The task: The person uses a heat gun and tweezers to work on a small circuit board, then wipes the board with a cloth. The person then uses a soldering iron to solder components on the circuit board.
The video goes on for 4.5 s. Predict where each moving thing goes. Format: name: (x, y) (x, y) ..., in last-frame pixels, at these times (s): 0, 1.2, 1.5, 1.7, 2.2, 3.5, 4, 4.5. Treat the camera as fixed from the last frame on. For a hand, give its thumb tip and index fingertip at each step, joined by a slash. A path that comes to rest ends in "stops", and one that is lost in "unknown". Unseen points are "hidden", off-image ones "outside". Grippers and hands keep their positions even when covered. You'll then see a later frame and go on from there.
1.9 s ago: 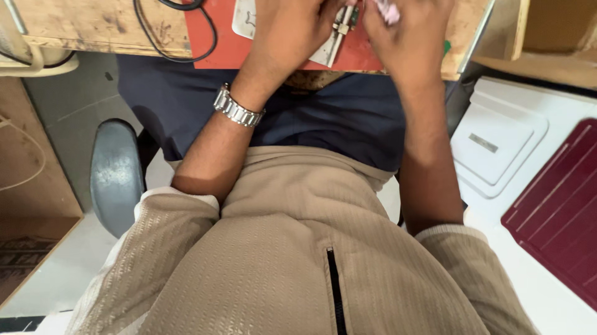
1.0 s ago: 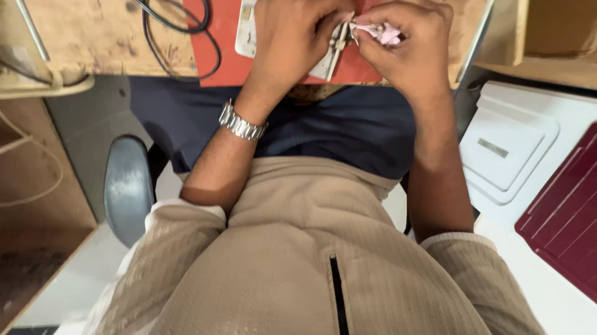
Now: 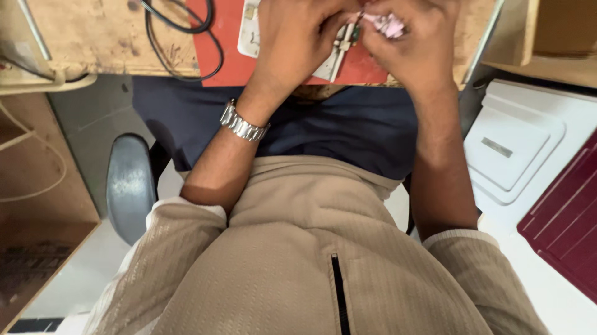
pink cloth: (387, 25) (379, 41) hidden hidden hidden outside stops
small green circuit board: (356, 33) (356, 33) (356, 33) (356, 33) (356, 33) (349, 15) (345, 46) (345, 46)
metal circuit board holder: (295, 39) (293, 39) (291, 37) (290, 36) (282, 33) (272, 15) (280, 25) (280, 25)

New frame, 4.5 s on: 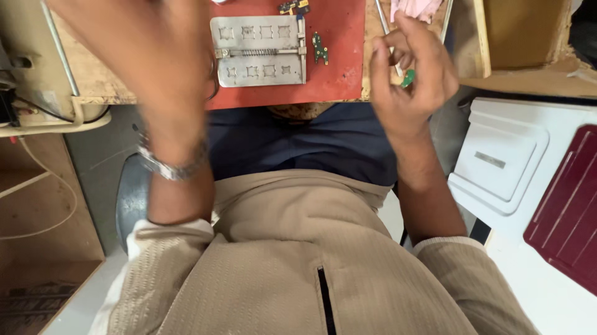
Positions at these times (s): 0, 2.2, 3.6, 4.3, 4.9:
small green circuit board: (320, 48) (320, 48) hidden (326, 69) (327, 68)
blue soldering iron: hidden (426, 105) (367, 86) (408, 96) (397, 98)
metal tweezers: (385, 28) hidden (333, 65) (303, 57) (303, 62)
right hand: (375, 40)/(395, 23) (409, 107)/(418, 95) (337, 88)/(356, 96) (404, 96)/(418, 92) (393, 99)/(406, 98)

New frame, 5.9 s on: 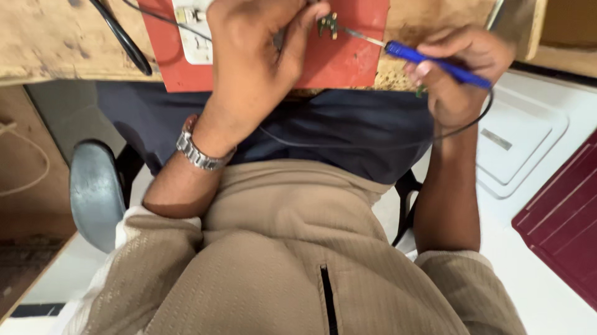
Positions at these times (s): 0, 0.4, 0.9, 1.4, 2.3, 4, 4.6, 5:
blue soldering iron: (422, 60) (443, 38) (438, 39) (440, 36) stops
left hand: outside/(308, 8) (301, 1)/(302, 14) (295, 6)/(296, 15) unknown
right hand: (424, 54)/(431, 50) (438, 38)/(455, 25) (427, 40)/(440, 33) (429, 34)/(443, 26) stops

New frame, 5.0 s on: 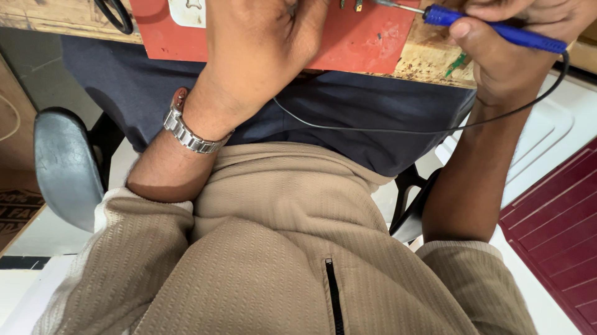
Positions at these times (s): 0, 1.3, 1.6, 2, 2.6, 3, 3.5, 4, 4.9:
blue soldering iron: (474, 24) (509, 36) (496, 26) (492, 21) stops
metal tweezers: hidden hidden (288, 7) (290, 15) (296, 16) (296, 17) (296, 17) hidden hidden
right hand: (461, 21)/(478, 15) (486, 39)/(508, 11) (477, 19)/(492, 6) (476, 11)/(487, 6) (473, 11)/(485, 9) (472, 12)/(485, 6) (478, 15)/outside (473, 22)/outside (471, 10)/(488, 5)

